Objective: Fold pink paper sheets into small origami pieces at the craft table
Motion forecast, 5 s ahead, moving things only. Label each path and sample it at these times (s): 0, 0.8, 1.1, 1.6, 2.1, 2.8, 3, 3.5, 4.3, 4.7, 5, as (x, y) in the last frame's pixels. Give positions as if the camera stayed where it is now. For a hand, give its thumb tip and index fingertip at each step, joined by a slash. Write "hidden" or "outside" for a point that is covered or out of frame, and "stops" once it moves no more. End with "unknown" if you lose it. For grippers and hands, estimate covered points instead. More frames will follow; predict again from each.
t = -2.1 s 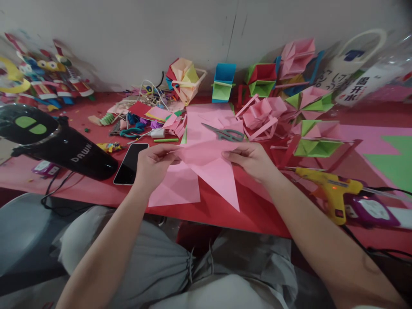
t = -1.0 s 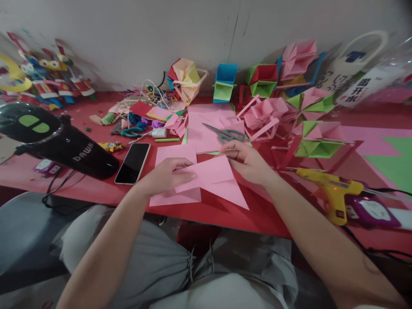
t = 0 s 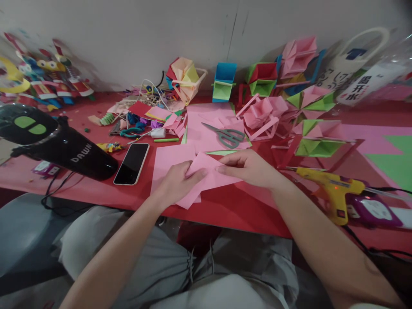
partly folded pink paper: (205, 176) (204, 175) (202, 179) (200, 183) (200, 184) (199, 184) (198, 183) (198, 181) (197, 185) stops
left hand: (207, 170)/(201, 175) (208, 170)/(197, 179) (205, 168)/(196, 176) (200, 172)/(199, 171) (198, 170)/(199, 169) (198, 168)/(198, 167) (197, 166)/(197, 166) (196, 165)/(196, 164) (197, 165)/(195, 169) (197, 164)/(192, 173) (196, 162)/(195, 167)
right hand: (217, 171)/(216, 173) (215, 170)/(214, 174) (216, 171)/(215, 175) (219, 178)/(213, 179) (218, 178)/(212, 178) (217, 176)/(212, 178) (215, 176)/(210, 177) (212, 177)/(208, 175) (212, 176)/(208, 175) (212, 175)/(208, 177) (213, 176)/(210, 180)

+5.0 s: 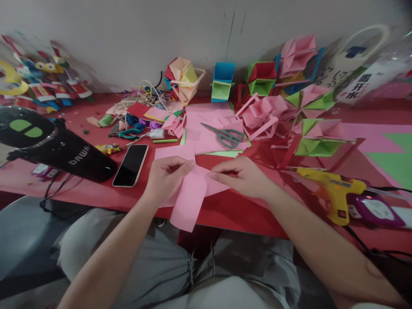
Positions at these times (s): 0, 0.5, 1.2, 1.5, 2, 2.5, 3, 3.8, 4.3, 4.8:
partly folded pink paper: (195, 190) (200, 175) (206, 158) (208, 154) (203, 164) (213, 201) (206, 193) (201, 191) (201, 193) (211, 173)
left hand: (194, 163)/(193, 169) (197, 166)/(191, 176) (182, 161)/(180, 167) (174, 160)/(175, 164) (184, 161)/(183, 166) (205, 186)/(203, 194) (195, 178)/(195, 184) (193, 178)/(197, 180) (197, 178)/(199, 182) (174, 174)/(176, 178)
right hand: (211, 177)/(209, 181) (218, 162)/(215, 165) (227, 151)/(225, 155) (228, 149)/(227, 154) (218, 158)/(220, 163) (209, 185)/(208, 185) (217, 179)/(216, 182) (209, 171)/(211, 177) (208, 174)/(208, 178) (225, 155)/(226, 160)

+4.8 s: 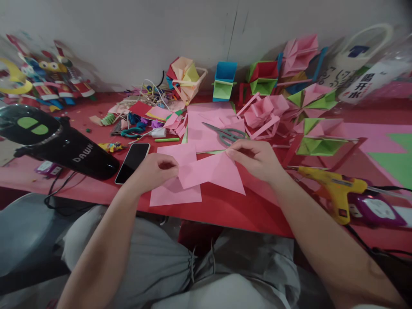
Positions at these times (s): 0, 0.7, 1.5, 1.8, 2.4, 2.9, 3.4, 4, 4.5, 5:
partly folded pink paper: (212, 172) (207, 158) (199, 188) (204, 182) (203, 188) (200, 190) (199, 188) (198, 184) (209, 195) (203, 184)
left hand: (176, 172)/(178, 176) (198, 171)/(198, 149) (194, 181)/(199, 160) (201, 179)/(204, 163) (202, 162)/(203, 165) (199, 160)/(200, 162) (198, 159)/(200, 160) (194, 152)/(194, 150) (204, 171)/(205, 172) (194, 160)/(192, 162)
right hand: (227, 153)/(227, 159) (223, 147)/(225, 151) (215, 157)/(205, 153) (205, 173)/(199, 160) (212, 159)/(213, 164) (210, 158)/(215, 168) (214, 155)/(219, 168) (208, 170)/(210, 173) (212, 177)/(213, 178) (217, 172)/(219, 174)

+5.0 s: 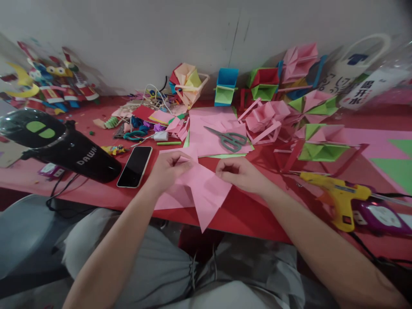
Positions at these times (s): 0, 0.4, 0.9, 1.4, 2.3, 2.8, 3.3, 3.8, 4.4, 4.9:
partly folded pink paper: (205, 189) (189, 171) (202, 165) (207, 178) (207, 178) (207, 178) (206, 174) (203, 175) (203, 185) (176, 164)
left hand: (196, 164)/(194, 166) (173, 151)/(171, 150) (187, 148)/(185, 142) (216, 167)/(219, 162) (220, 171)/(224, 169) (207, 167)/(209, 175) (211, 171)/(204, 181) (208, 176)/(214, 167) (207, 171)/(208, 173) (169, 148)/(167, 147)
right hand: (219, 176)/(221, 178) (225, 167)/(227, 171) (220, 159)/(219, 156) (223, 178)/(215, 173) (224, 175)/(222, 180) (228, 160)/(227, 163) (215, 177)/(223, 171) (216, 173)/(209, 163) (216, 179)/(220, 186) (229, 167)/(231, 173)

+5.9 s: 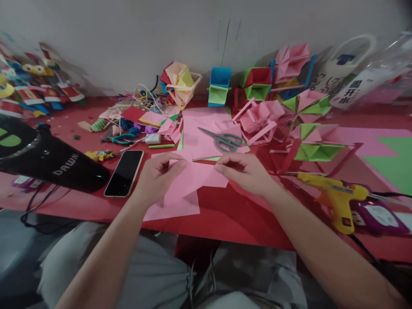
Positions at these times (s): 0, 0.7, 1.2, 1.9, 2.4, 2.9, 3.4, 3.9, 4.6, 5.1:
partly folded pink paper: (187, 178) (193, 168) stops
left hand: (184, 162)/(184, 164) (159, 172)/(159, 171) (135, 172)/(137, 171) (180, 182)/(178, 184) stops
right hand: (217, 167)/(218, 171) (222, 160)/(220, 161) (215, 164)/(215, 168) (218, 164)/(217, 164) (219, 162)/(218, 166) (219, 164)/(217, 166) (219, 165)/(217, 167) (219, 165)/(218, 167) (220, 165)/(218, 167) (224, 161)/(222, 162)

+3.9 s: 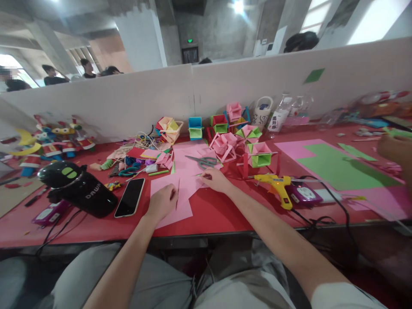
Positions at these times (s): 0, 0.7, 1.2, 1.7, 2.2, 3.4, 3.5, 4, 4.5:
partly folded pink paper: (187, 185) (187, 185) (186, 185) (187, 184) (190, 183) (192, 176) (192, 176) (197, 184) (194, 201)
left hand: (176, 193)/(174, 196) (176, 193)/(174, 196) (175, 193)/(174, 196) (182, 196)/(175, 195) (181, 196)/(175, 196) (179, 190)/(184, 181) (177, 187)/(181, 180) (185, 193)/(181, 197) (189, 179)/(188, 183)
right hand: (202, 179)/(202, 181) (203, 179)/(202, 181) (205, 176)/(204, 177) (203, 179)/(205, 178) (204, 180)/(207, 177) (200, 181)/(197, 168) (200, 181)/(196, 168) (204, 165)/(205, 166) (196, 175)/(201, 180)

